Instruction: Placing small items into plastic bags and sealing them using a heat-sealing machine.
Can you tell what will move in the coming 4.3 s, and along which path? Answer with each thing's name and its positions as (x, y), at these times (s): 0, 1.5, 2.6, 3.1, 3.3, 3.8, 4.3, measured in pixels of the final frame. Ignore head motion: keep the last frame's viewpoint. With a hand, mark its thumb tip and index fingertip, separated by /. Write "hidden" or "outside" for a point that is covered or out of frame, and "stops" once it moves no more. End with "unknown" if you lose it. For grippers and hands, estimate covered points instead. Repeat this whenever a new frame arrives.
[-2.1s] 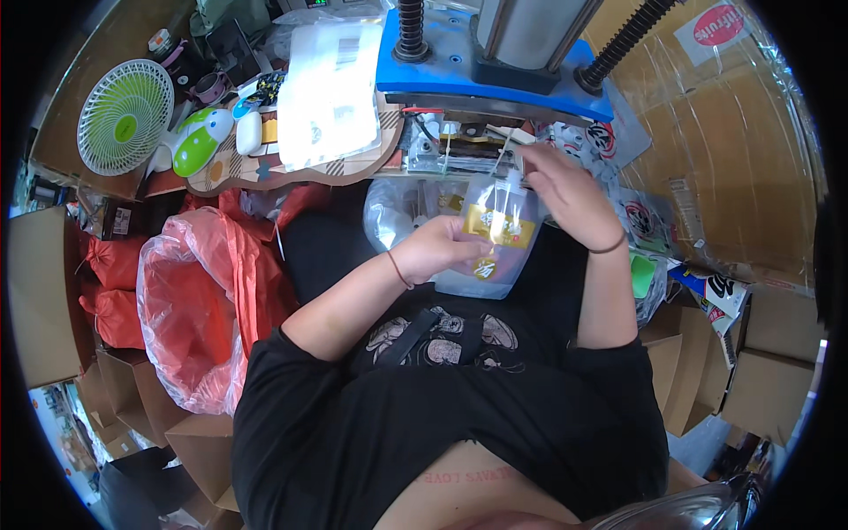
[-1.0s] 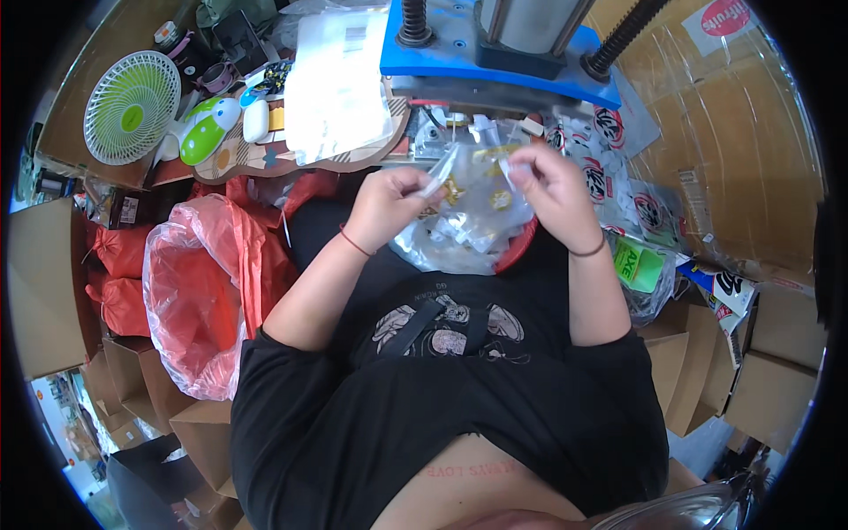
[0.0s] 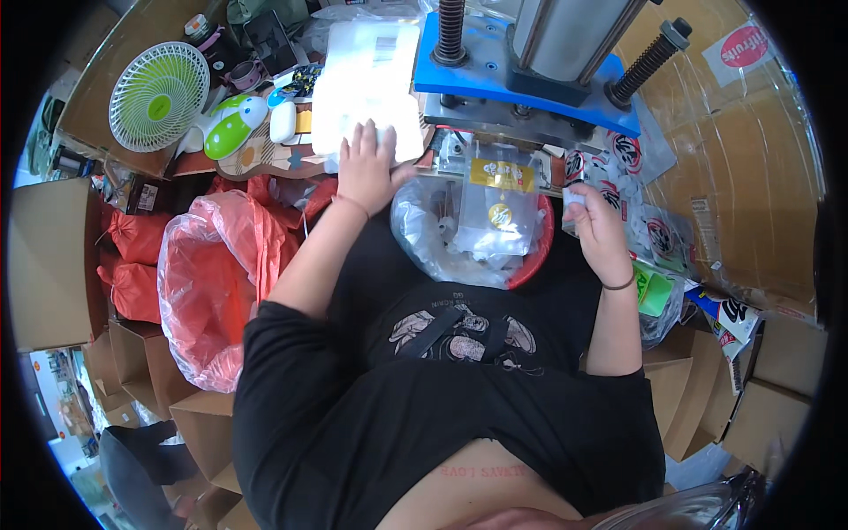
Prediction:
clear pouch with gold label: hidden hidden (505, 199) (511, 233) (499, 197) (497, 196) hidden
clear pouch with gold label: hidden hidden hidden hidden hidden (410, 161) (502, 253)
white plastic spout: (574, 196) (550, 195) hidden hidden hidden hidden hidden
white plastic spout: hidden hidden hidden hidden hidden (572, 214) (528, 197)
left hand: (414, 145)/(400, 133) (523, 252)/(530, 250) (470, 211)/(469, 210) (509, 225)/(515, 223) (492, 180)/(490, 173) (403, 174)/(397, 153) (494, 231)/(499, 233)
right hand: (569, 204)/(568, 191) (586, 190)/(583, 172) (544, 185)/(542, 178) (597, 201)/(595, 181) (605, 219)/(604, 197) (570, 210)/(571, 203) (530, 185)/(533, 180)

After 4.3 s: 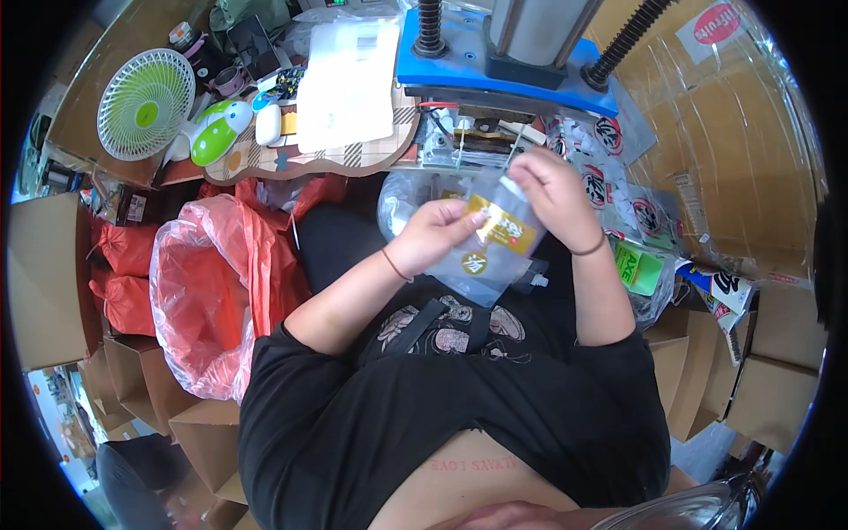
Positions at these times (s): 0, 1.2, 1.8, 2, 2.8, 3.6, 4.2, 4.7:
clear pouch with gold label: (490, 241) (503, 244) (487, 186) (487, 186) (487, 186) hidden hidden hidden
clear pouch with gold label: hidden hidden hidden (379, 159) (512, 249) (480, 186) hidden hidden
clear pouch with gold label: hidden hidden hidden hidden hidden (370, 154) (500, 247) (485, 181)
white plastic spout: hidden hidden hidden (592, 163) (534, 189) hidden hidden hidden
white plastic spout: hidden hidden hidden hidden hidden (562, 181) (521, 186) hidden
left hand: (481, 218)/(486, 221) (496, 244)/(507, 234) (383, 128)/(362, 105) (389, 166)/(386, 147) (508, 237)/(516, 234) (389, 162)/(381, 141) (498, 227)/(503, 227) (436, 141)/(421, 126)
right hand: (513, 171)/(516, 166) (563, 169)/(561, 151) (584, 173)/(583, 157) (589, 171)/(592, 156) (561, 172)/(555, 163) (556, 186)/(562, 176) (522, 175)/(523, 173) (578, 215)/(578, 204)

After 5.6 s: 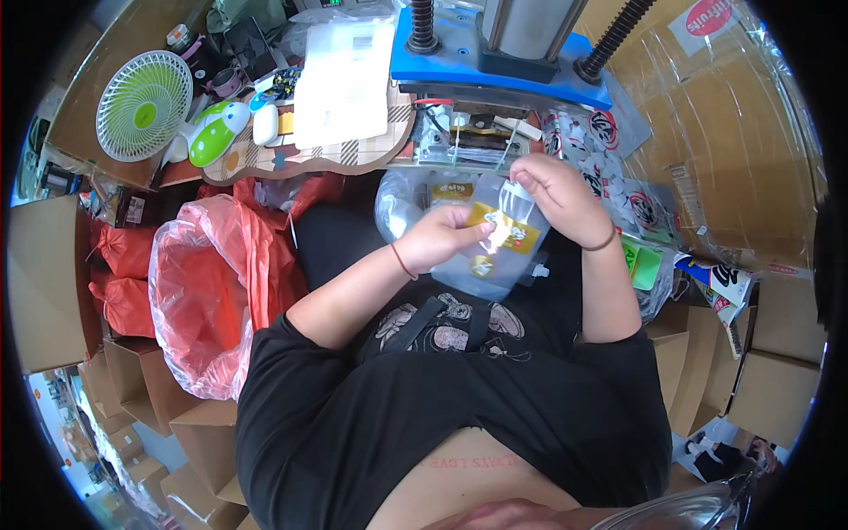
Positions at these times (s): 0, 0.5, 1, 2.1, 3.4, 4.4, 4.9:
clear pouch with gold label: (496, 241) (468, 187) (468, 187) (468, 187) hidden hidden hidden
clear pouch with gold label: hidden hidden (409, 182) (503, 233) hidden hidden hidden
clear pouch with gold label: hidden hidden hidden hidden (518, 220) (480, 174) (478, 180)
white plastic spout: hidden hidden (535, 194) (515, 177) hidden hidden hidden
left hand: (492, 231)/(498, 230) (434, 148)/(427, 143) (404, 181)/(401, 182) (501, 231)/(508, 228) (487, 216)/(490, 220) (473, 164)/(471, 158) (385, 165)/(381, 149)
right hand: (521, 175)/(517, 167) (571, 175)/(574, 165) (530, 197)/(538, 183) (571, 163)/(571, 149) (522, 169)/(521, 162) (566, 212)/(571, 195) (583, 183)/(590, 167)

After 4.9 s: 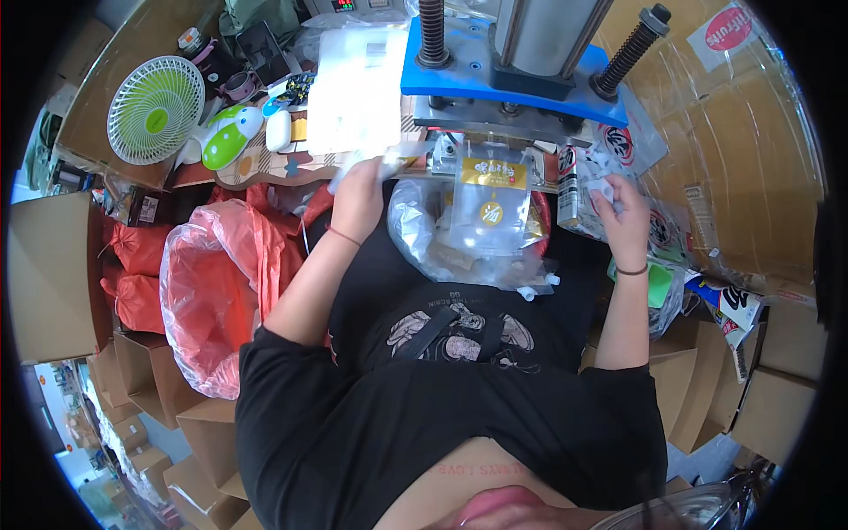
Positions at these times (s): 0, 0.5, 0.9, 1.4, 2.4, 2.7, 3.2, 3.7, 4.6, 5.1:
clear pouch with gold label: (382, 159) (496, 230) (517, 258) (501, 232) (492, 187) (492, 187) hidden hidden hidden hidden
clear pouch with gold label: hidden hidden hidden hidden (435, 194) (487, 241) (490, 209) (492, 199) (492, 199) hidden
clear pouch with gold label: hidden hidden hidden hidden hidden hidden hidden hidden (505, 254) (491, 196)
white plastic spout: (600, 189) (515, 177) (538, 211) (513, 175) hidden hidden hidden hidden hidden hidden
white plastic spout: hidden hidden hidden hidden (502, 213) (513, 187) (493, 147) hidden hidden hidden
white plastic spout: hidden hidden hidden hidden hidden hidden hidden (600, 186) (531, 198) hidden
left hand: (395, 175)/(391, 158) (484, 226)/(484, 227) (515, 247)/(522, 252) (501, 223)/(508, 219) (424, 194)/(426, 196) (481, 235)/(482, 240) (492, 205)/(500, 199) (397, 123)/(379, 100) (500, 248)/(509, 247) (445, 149)/(428, 140)
right hand: (595, 197)/(602, 181) (524, 181)/(525, 176) (539, 204)/(540, 202) (583, 184)/(585, 170) (520, 203)/(517, 197) (519, 185)/(511, 173) (584, 205)/(585, 186) (597, 191)/(600, 174) (540, 190)/(543, 187) (560, 204)/(557, 180)

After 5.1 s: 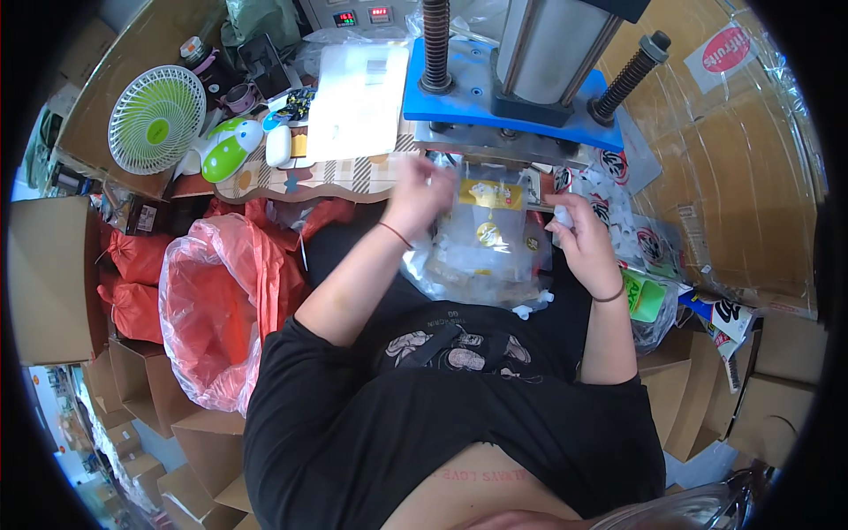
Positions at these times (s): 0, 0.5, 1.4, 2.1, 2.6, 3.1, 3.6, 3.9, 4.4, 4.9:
clear pouch with gold label: hidden (426, 202) (487, 225) (490, 230) (490, 230) (490, 230) hidden hidden hidden hidden
clear pouch with gold label: hidden hidden hidden (450, 208) (506, 259) (520, 269) (499, 231) (492, 219) stops
clear pouch with gold label: hidden hidden hidden hidden hidden hidden hidden hidden (430, 196) (507, 265)
white plastic spout: (562, 216) (519, 229) hidden hidden hidden hidden hidden hidden hidden hidden
white plastic spout: hidden hidden hidden (515, 223) (543, 194) (548, 208) (506, 168) hidden hidden hidden
white plastic spout: hidden hidden hidden hidden hidden hidden hidden (593, 204) (542, 223) (531, 214)
left hand: (444, 169)/(427, 159) (409, 206)/(412, 196) (474, 198)/(474, 191) (434, 217)/(433, 216) (499, 260)/(498, 266) (512, 269)/(515, 274) (497, 238)/(503, 236) (444, 169)/(425, 156) (408, 205)/(412, 201) (497, 262)/(502, 263)
right hand: (556, 224)/(554, 200) (528, 220)/(527, 212) (573, 248)/(578, 233) (521, 219)/(524, 209) (548, 194)/(544, 193) (550, 209)/(549, 206) (590, 195)/(599, 189) (590, 202)/(595, 197) (550, 215)/(552, 207) (533, 214)/(533, 205)

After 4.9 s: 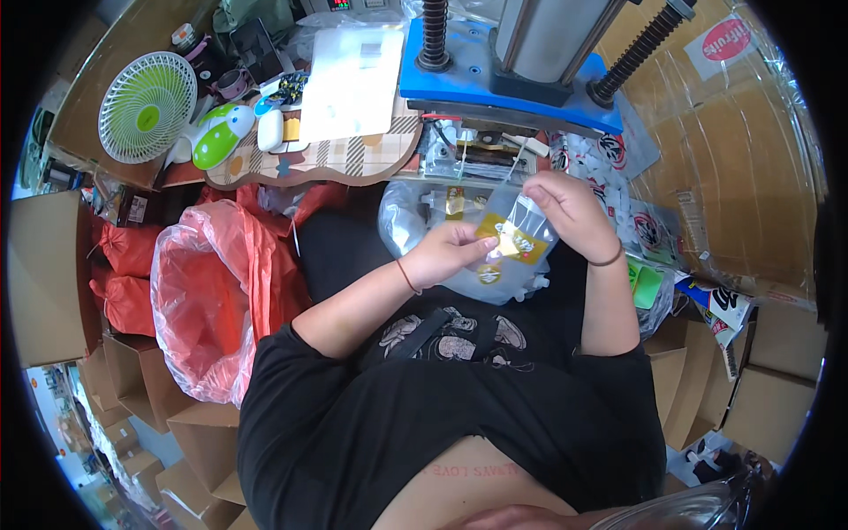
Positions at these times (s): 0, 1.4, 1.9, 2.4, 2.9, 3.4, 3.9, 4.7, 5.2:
clear pouch with gold label: hidden (485, 233) (486, 194) (467, 240) stops
white plastic spout: hidden (544, 201) (572, 342) (572, 497) outside hidden hidden hidden hidden
left hand: (493, 246)/(498, 247) (473, 226)/(476, 227) (484, 195)/(490, 188) (402, 458)/(400, 439) unknown
right hand: (530, 196)/(530, 188) (517, 187)/(516, 179) (579, 189)/(582, 180) (575, 195)/(576, 195) (577, 189)/(580, 189) (580, 186)/(581, 186) (582, 189)/(584, 188) stops

